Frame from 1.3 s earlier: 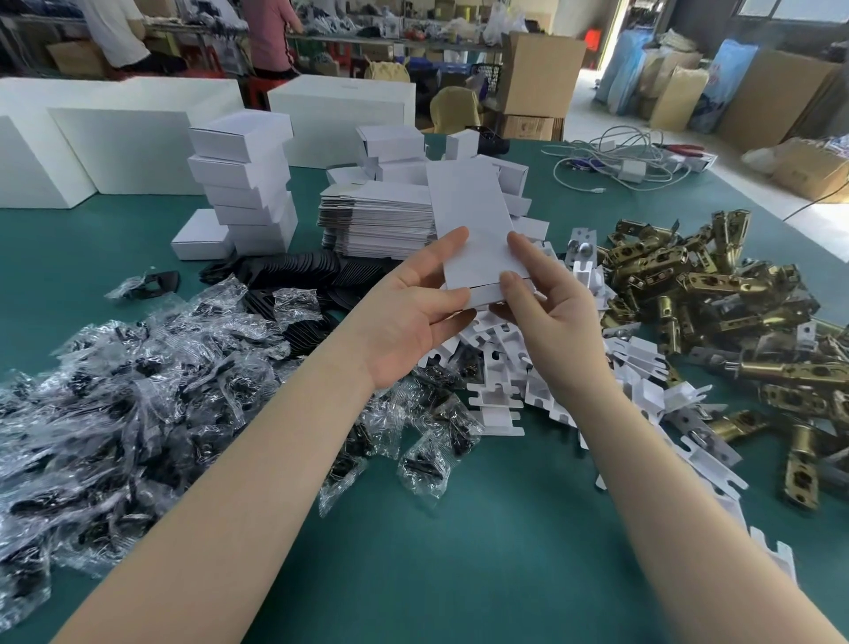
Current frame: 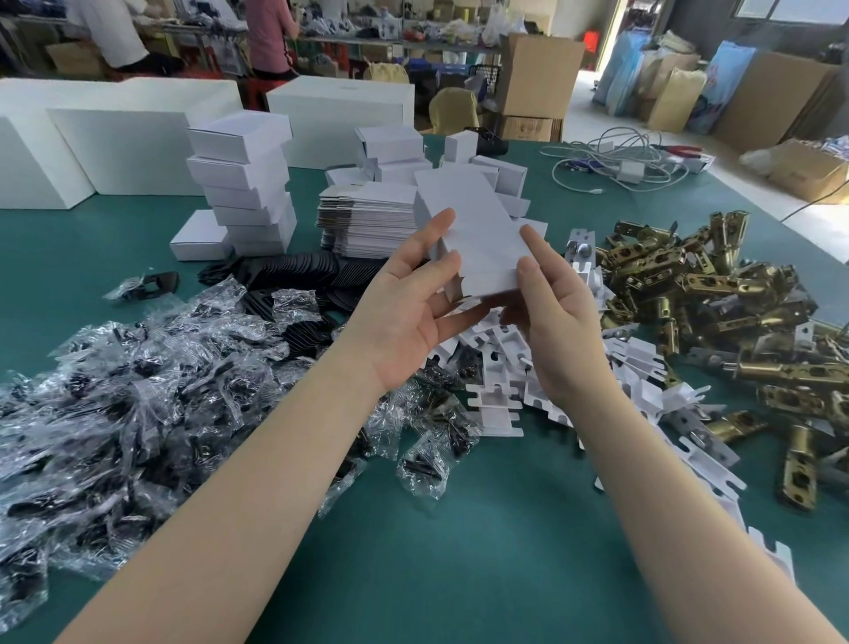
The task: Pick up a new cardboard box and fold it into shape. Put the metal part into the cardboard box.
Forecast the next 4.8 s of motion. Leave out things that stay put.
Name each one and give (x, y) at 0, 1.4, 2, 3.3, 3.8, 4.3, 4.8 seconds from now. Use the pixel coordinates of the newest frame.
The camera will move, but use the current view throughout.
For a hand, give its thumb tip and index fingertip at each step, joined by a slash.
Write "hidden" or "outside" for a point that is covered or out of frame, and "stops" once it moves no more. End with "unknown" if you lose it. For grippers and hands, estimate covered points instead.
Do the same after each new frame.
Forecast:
white cardboard box: (472, 236) (478, 235) (473, 245) (435, 254) (479, 299) (479, 325) (481, 323)
left hand: (458, 258)/(462, 214) (495, 292)/(474, 221) (493, 268)/(472, 238) (475, 282)/(459, 267) (481, 321)/(462, 283) (476, 355)/(467, 309) (480, 351)/(467, 309)
right hand: (519, 262)/(520, 227) (527, 259)/(532, 224) (516, 260)/(520, 232) (451, 319)/(456, 262) (491, 346)/(500, 303) (671, 311)/(681, 315) (665, 323)/(701, 358)

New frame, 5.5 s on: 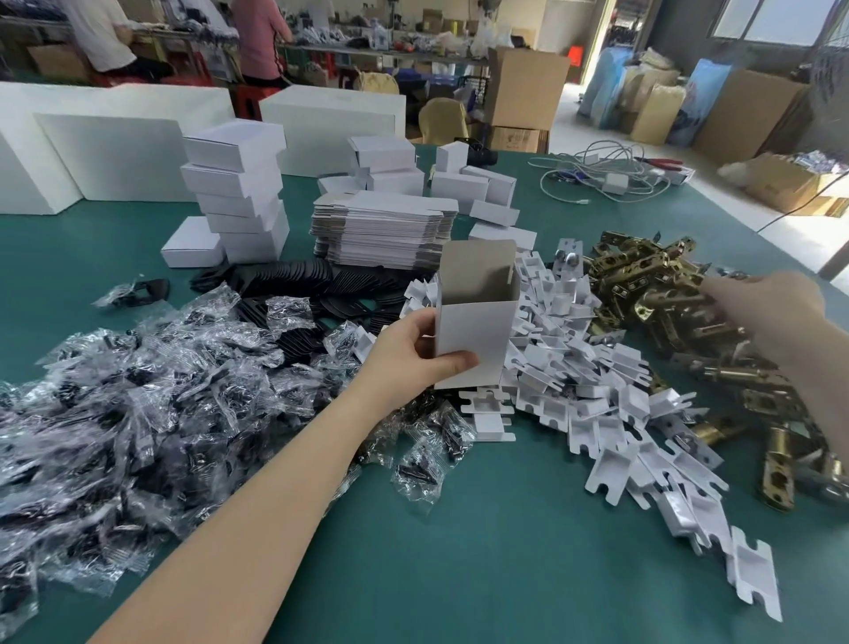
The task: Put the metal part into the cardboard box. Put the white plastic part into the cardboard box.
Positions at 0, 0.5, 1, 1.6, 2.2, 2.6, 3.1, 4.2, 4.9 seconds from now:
white cardboard box: (476, 332) (479, 333) (480, 335) (478, 337) (480, 334) (480, 334) (481, 333) (478, 308) (510, 324)
brass door latch: (727, 277) (640, 258) (510, 253) (483, 290) hidden hidden hidden hidden hidden
white plastic bracket: hidden hidden hidden hidden (582, 346) (582, 347) (559, 235) hidden hidden
left hand: (478, 359)/(468, 316) (471, 362)/(459, 319) (479, 360)/(465, 315) (475, 356)/(463, 312) (475, 358)/(465, 312) (473, 360)/(463, 313) (473, 359)/(464, 316) (471, 345)/(462, 306) (342, 303)/(345, 280)
right hand: (700, 291)/(721, 324) (653, 231)/(669, 236) (524, 214)/(522, 209) (464, 267)/(464, 267) (569, 345)/(571, 337) (573, 354)/(574, 347) (549, 256)/(560, 208) (476, 327)/(499, 299) (476, 369)/(487, 332)

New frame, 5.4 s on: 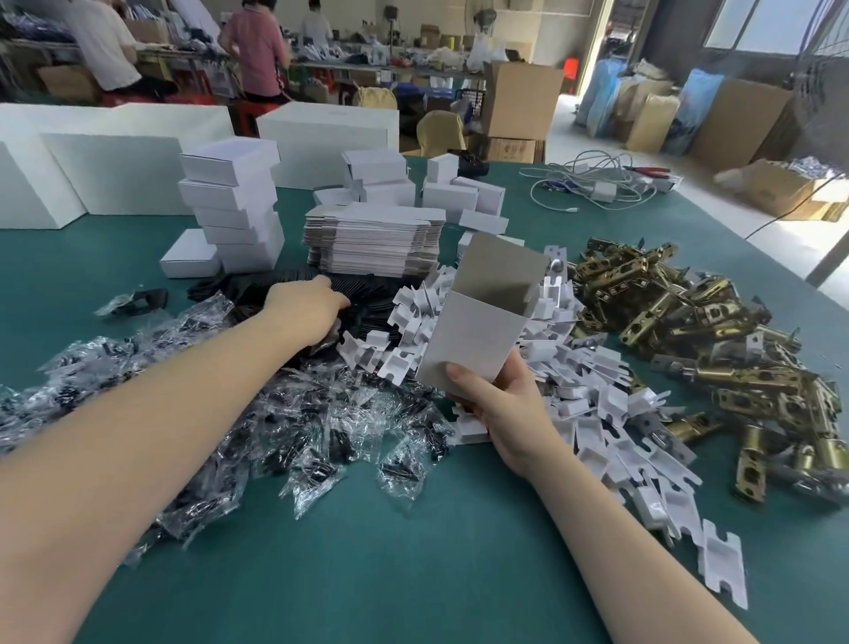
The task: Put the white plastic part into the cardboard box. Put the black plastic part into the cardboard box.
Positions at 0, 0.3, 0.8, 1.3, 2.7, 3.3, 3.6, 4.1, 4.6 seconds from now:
white cardboard box: (478, 329) (475, 331) (478, 329) (478, 329) (479, 326) (473, 327) (466, 328) (457, 334) (458, 336)
black plastic plate: hidden hidden hidden (350, 291) (358, 260) (329, 251) (383, 179) (469, 285) (473, 285)
left hand: (329, 309)/(350, 298) (339, 306)/(340, 304) (345, 292)/(352, 287) (346, 276)/(344, 277) (371, 271)/(364, 257) (323, 231)/(332, 253) (369, 182)/(372, 160) (460, 276)/(482, 271) (467, 270)/(484, 274)

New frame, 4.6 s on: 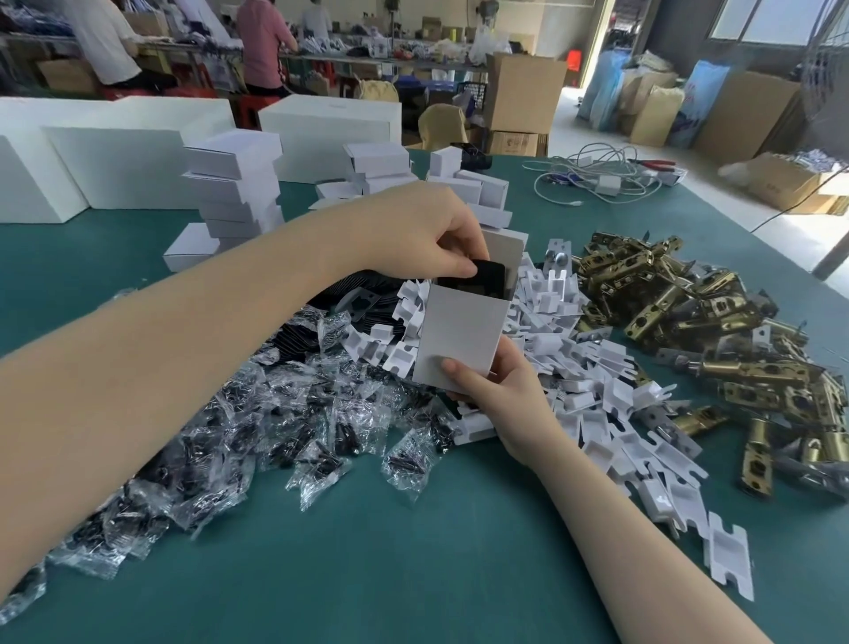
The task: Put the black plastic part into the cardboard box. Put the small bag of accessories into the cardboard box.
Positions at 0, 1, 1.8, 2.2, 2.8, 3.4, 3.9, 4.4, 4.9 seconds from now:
white cardboard box: (463, 329) (479, 306) (450, 315) (455, 319) (454, 320) (453, 320) (450, 306) (449, 310) (439, 315)
small clear bag of screws: (407, 465) (407, 465) (413, 466) (475, 248) (459, 274) hidden hidden hidden hidden
left hand: (472, 263)/(490, 266) (479, 330)/(459, 280) (446, 335)/(431, 306) (447, 340)/(439, 312) (448, 335)/(440, 311) (446, 339)/(441, 312) (431, 325)/(435, 283) (425, 295)/(423, 242) (422, 295)/(436, 256)
right hand: (444, 364)/(459, 332) (459, 352)/(471, 317) (402, 464)/(382, 428) (501, 243)/(499, 227) (459, 300)/(459, 271) (449, 284)/(439, 263) (453, 281)/(481, 232) (453, 294)/(489, 253) (451, 295)/(464, 276)

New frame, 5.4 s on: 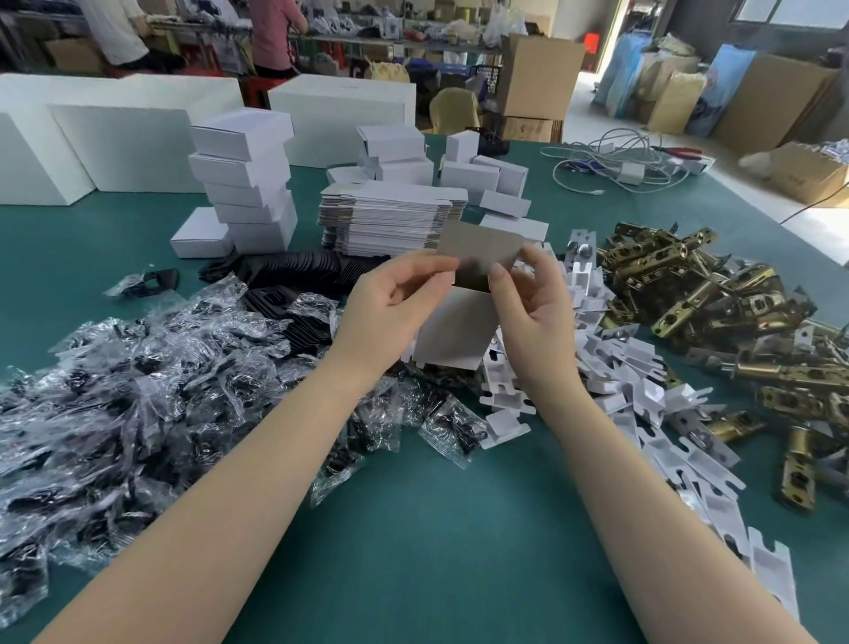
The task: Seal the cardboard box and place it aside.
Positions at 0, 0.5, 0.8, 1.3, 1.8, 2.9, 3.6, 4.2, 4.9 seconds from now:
white cardboard box: (459, 316) (460, 321) (459, 321) (453, 321) (455, 325) (464, 314) (485, 284) (328, 249) (189, 218)
left hand: (448, 278)/(457, 262) (454, 306)/(463, 275) (455, 297)/(461, 274) (452, 274)/(456, 257) (453, 289)/(459, 278) (458, 340)/(456, 268) (460, 298)/(462, 292) unknown
right hand: (492, 271)/(500, 247) (476, 306)/(492, 291) (491, 300)/(491, 284) (495, 278)/(492, 269) (496, 295)/(492, 291) (483, 304)/(496, 287) (512, 271)/(537, 269) (483, 304)/(479, 292) (479, 308)/(475, 302)

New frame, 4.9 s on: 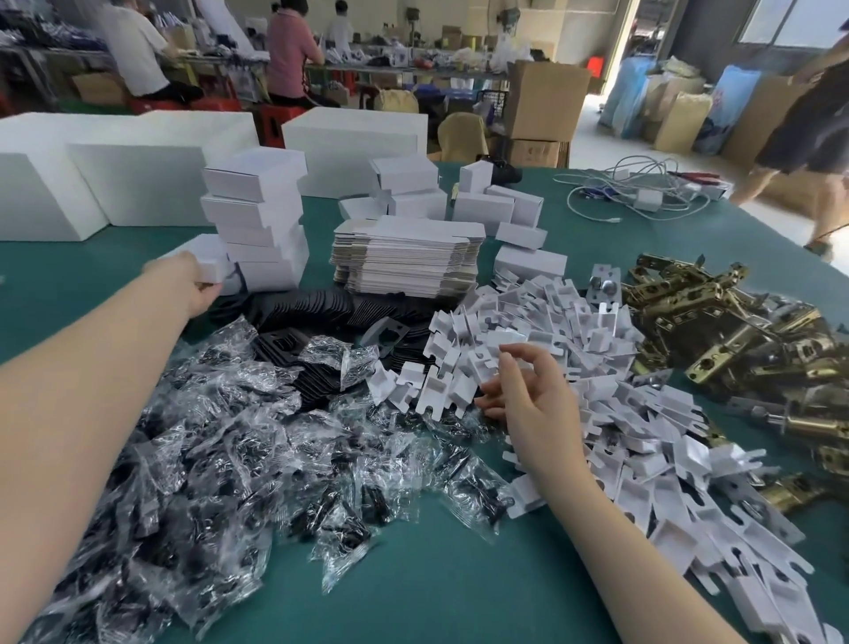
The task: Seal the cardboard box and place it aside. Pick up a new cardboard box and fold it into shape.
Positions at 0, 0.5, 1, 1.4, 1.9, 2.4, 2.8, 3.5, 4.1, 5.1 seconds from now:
flat white cardboard box blank: hidden (414, 229) (424, 230) (424, 141) (462, 335) (471, 367) (474, 355) (467, 374) (473, 378) (501, 379)
left hand: (199, 256)/(182, 254) (125, 142)/(98, 137) (402, 254)/(412, 231) (375, 143)/(371, 156) (424, 336)/(436, 328) (444, 369)/(459, 338) (493, 378)/(422, 316) (486, 416)/(447, 384) (488, 418)/(451, 373) (518, 417)/(443, 330)
right hand: (501, 357)/(498, 350) (495, 358)/(480, 386) (485, 374)/(480, 352) (474, 379)/(471, 367) (533, 357)/(533, 316) (517, 429)/(515, 374) (512, 425)/(500, 384) (522, 427)/(510, 397) (522, 422)/(510, 405) (535, 429)/(548, 368)

